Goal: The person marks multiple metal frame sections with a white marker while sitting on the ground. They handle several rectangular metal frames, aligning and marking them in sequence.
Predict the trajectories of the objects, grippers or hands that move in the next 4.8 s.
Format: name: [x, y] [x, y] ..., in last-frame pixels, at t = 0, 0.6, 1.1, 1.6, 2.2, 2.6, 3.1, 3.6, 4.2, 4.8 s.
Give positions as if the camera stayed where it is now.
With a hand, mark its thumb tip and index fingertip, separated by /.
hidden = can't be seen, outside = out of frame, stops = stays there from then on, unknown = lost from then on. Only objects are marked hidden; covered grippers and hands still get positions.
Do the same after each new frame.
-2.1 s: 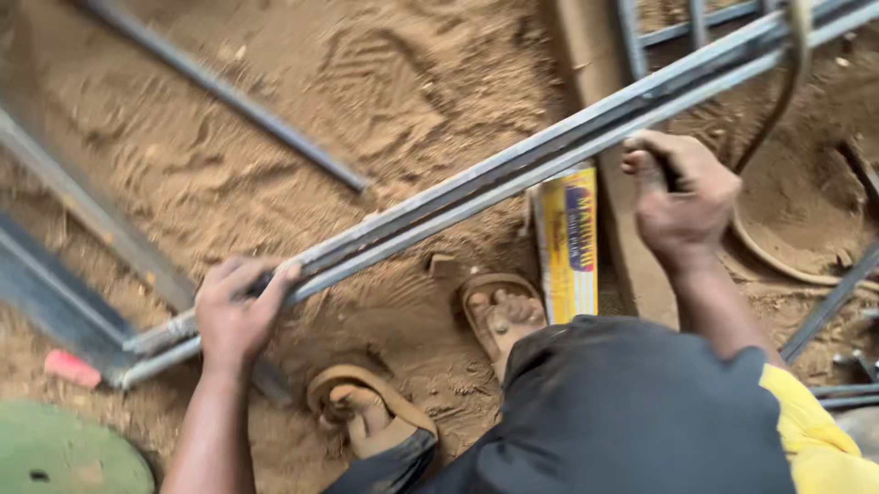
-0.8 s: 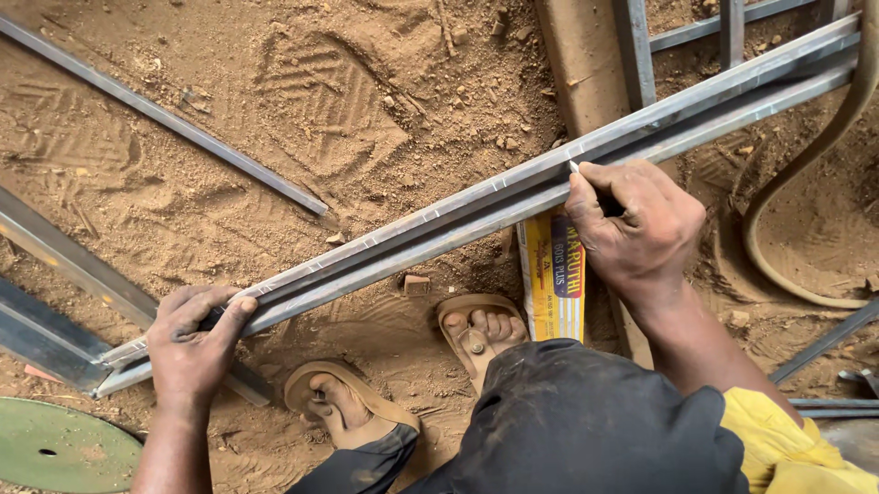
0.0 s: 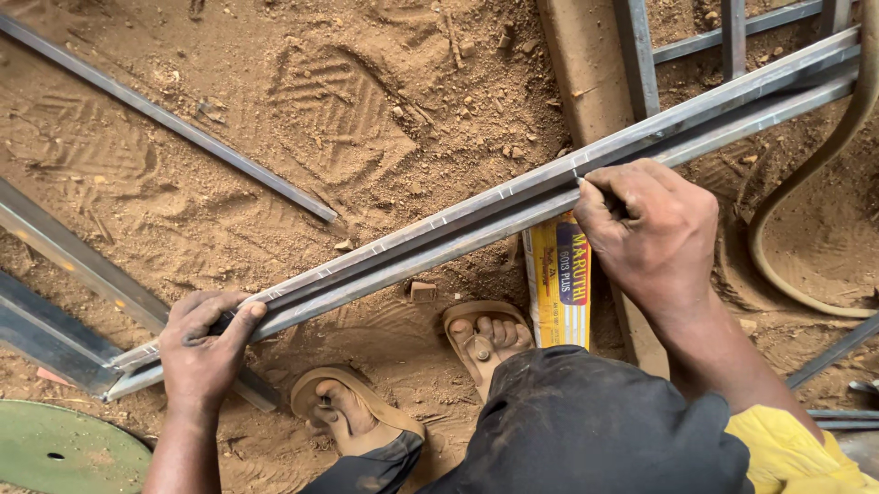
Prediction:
small white chalk marker: [581, 181] [592, 168] [599, 172] [526, 198] [526, 207] [516, 202] [543, 211] [461, 228] [466, 234] [449, 229]
long square steel bar with white marks: [497, 193] [500, 189] [497, 191] [466, 207] [463, 208] [461, 208] [463, 207] [440, 218] [417, 228] [408, 232]
left hand: [259, 310]/[243, 297] [258, 310]/[243, 296] [261, 308]/[244, 295] [267, 306]/[253, 298] [268, 306]/[251, 297] [269, 305]/[252, 298] [267, 305]/[251, 299] [271, 303]/[254, 299] stops
right hand: [586, 182]/[595, 175] [597, 170]/[602, 166] [599, 175]/[605, 172] [530, 204]/[541, 202] [532, 207]/[536, 205] [521, 208]/[527, 203] [549, 214]/[553, 212] [467, 236]/[472, 229] [467, 228]/[473, 228] [454, 233]/[458, 228]

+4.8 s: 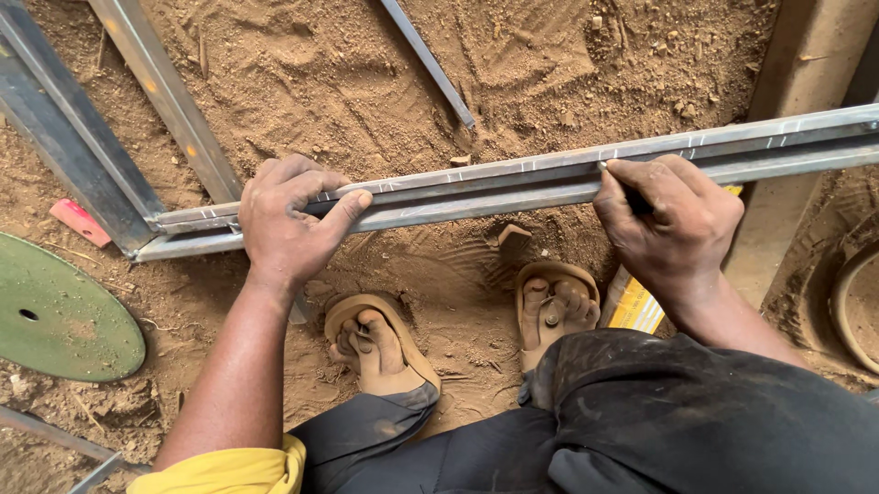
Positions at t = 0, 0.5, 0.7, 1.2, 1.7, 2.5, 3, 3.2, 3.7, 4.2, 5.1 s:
small white chalk marker: [603, 166] [654, 165] [575, 180] [540, 171] [538, 183] [513, 172] [531, 178] [539, 175] [561, 165] [589, 154] [444, 184]
long square steel bar with white marks: [533, 163] [529, 163] [521, 164] [478, 168] [468, 167] [456, 166] [460, 166] [455, 166] [448, 173] [447, 178] [443, 169]
left hand: [366, 196]/[346, 191] [368, 195]/[346, 192] [369, 195]/[349, 191] [375, 190]/[353, 192] [375, 189]/[353, 190] [376, 187]/[349, 193] [376, 187]/[350, 192] [376, 187]/[350, 194] [341, 194]/[323, 188] [318, 201]/[305, 197] [329, 191]/[314, 187]
right hand: [607, 171]/[615, 167] [655, 168]/[657, 163] [591, 180]/[594, 174] [543, 173]/[552, 168] [543, 187]/[549, 180] [516, 173]/[523, 167] [547, 178]/[549, 175] [611, 145]/[607, 142] [641, 141]/[622, 130] [601, 177]/[602, 171] [446, 188]/[459, 199]

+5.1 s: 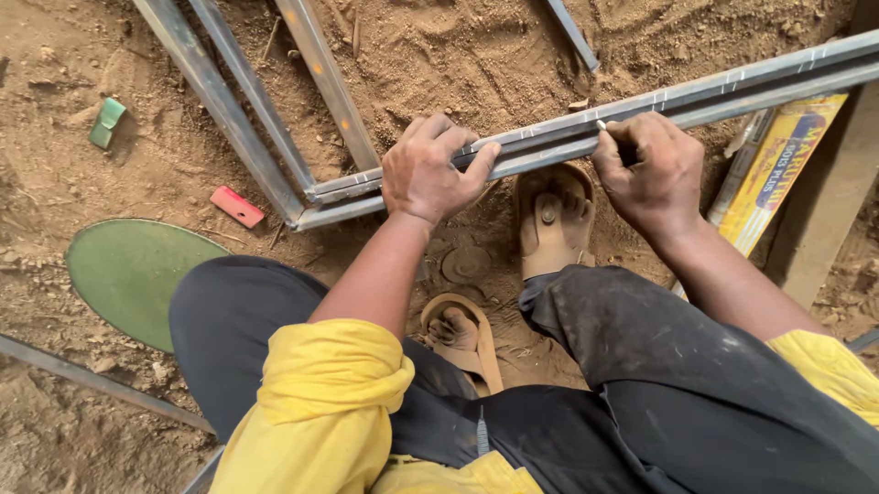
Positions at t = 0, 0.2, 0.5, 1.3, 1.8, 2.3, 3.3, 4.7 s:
small white chalk marker: [602, 126] [601, 123] [601, 129] [591, 124] [601, 127] [597, 125] [544, 134] [535, 138]
long square steel bar with white marks: [604, 113] [604, 111] [596, 114] [588, 116] [625, 106] [627, 105] [559, 120] [553, 122]
right hand: [603, 130]/[617, 137] [602, 128]/[618, 133] [611, 127]/[621, 143] [594, 131]/[606, 137] [606, 135]/[615, 130] [599, 131]/[612, 134] [547, 139]/[555, 136] [542, 141]/[549, 138]

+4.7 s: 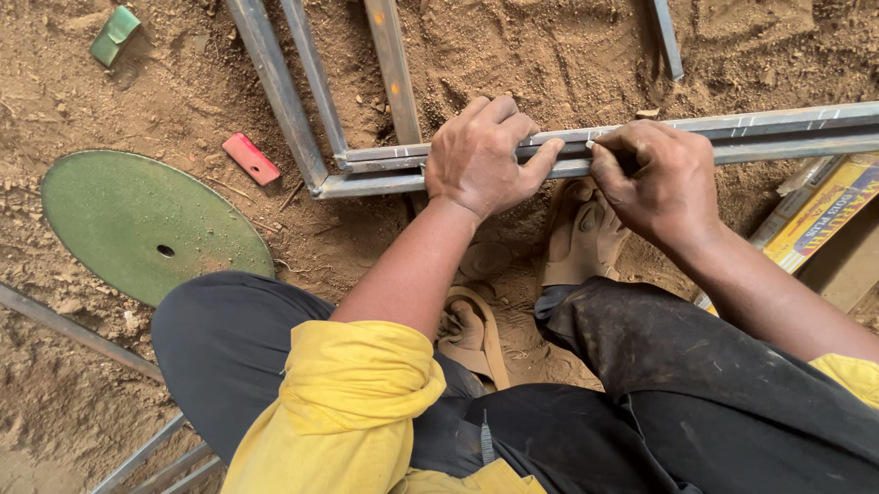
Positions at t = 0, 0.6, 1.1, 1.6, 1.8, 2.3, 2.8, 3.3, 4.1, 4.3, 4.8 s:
small white chalk marker: [589, 144] [635, 112] [656, 106] [537, 152] [548, 150] [544, 156] [535, 146] [544, 116] [487, 145] [490, 151] [481, 145]
long square steel bar with white marks: [611, 130] [598, 134] [564, 134] [552, 139] [549, 137] [548, 137] [542, 136] [542, 137] [521, 135] stops
left hand: [555, 144]/[524, 144] [556, 144]/[530, 139] [367, 164]/[365, 146] [361, 164]/[361, 152] [360, 164]/[360, 150] [360, 164]/[359, 147] [359, 161]/[359, 148] [361, 160]/[359, 148] [370, 152]/[360, 142] stops
right hand: [596, 149]/[604, 147] [653, 113]/[658, 117] [686, 118]/[684, 123] [552, 151]/[557, 150] [557, 141]/[560, 143] [553, 148]/[557, 153] [547, 147]/[548, 142] [552, 126]/[550, 127] [492, 141]/[499, 143] [497, 140]/[502, 144] [487, 141]/[490, 136]

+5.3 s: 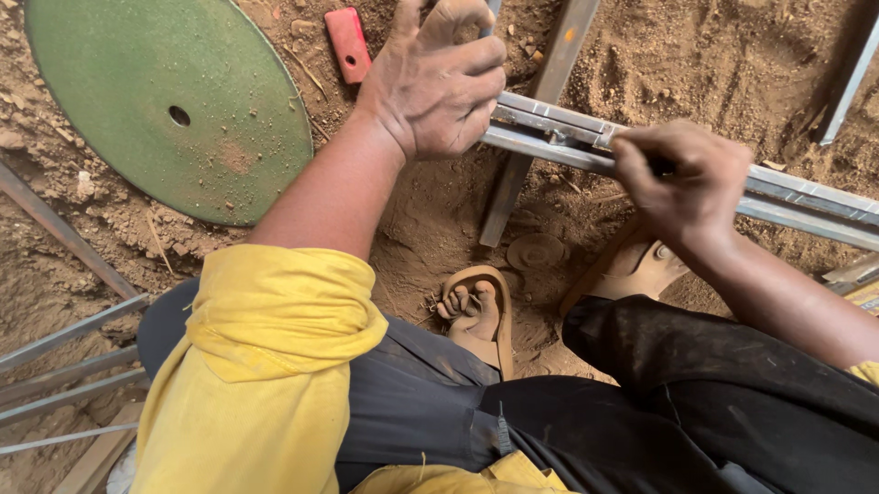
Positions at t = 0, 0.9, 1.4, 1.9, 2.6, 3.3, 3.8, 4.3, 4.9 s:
small white chalk marker: [610, 143] [558, 117] [552, 113] [544, 128] [569, 133] hidden hidden hidden hidden
long square steel bar with white marks: [659, 145] [694, 151] [694, 149] [689, 146] [725, 158] [726, 166] hidden outside outside
left hand: [484, 97]/[476, 82] [499, 93]/[490, 76] [500, 92]/[487, 75] [501, 88]/[484, 75] [502, 96]/[489, 75] [470, 103]/[484, 59] [500, 24]/outside [495, 15]/outside [502, 11]/outside
right hand: [626, 136]/[623, 140] [569, 109]/[573, 120] [565, 106]/[569, 115] [559, 118]/[561, 122] [596, 123]/[599, 131] [831, 214]/[855, 195] unknown

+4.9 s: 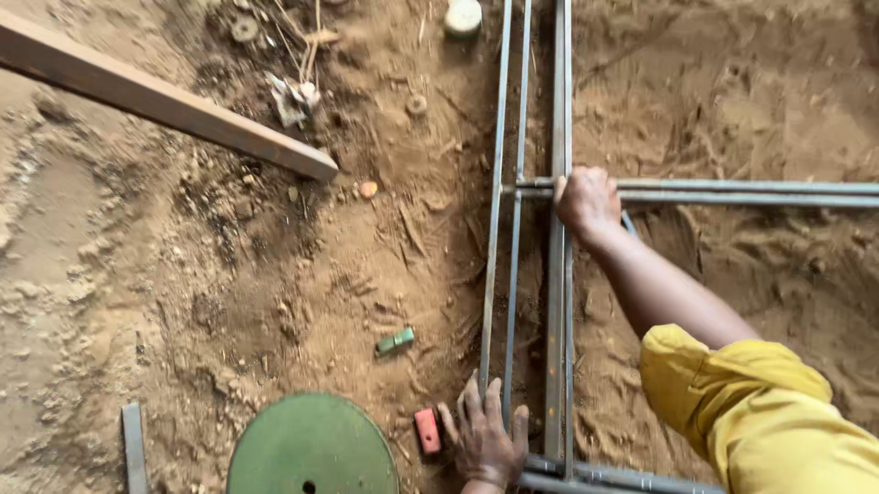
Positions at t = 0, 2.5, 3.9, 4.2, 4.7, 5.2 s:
long square steel bar with white marks: [569, 231] [562, 277] [558, 215] [561, 247] stops
left hand: [521, 407]/[492, 379] [565, 397]/[546, 395] [560, 388]/[539, 391] [567, 399]/[541, 395] stops

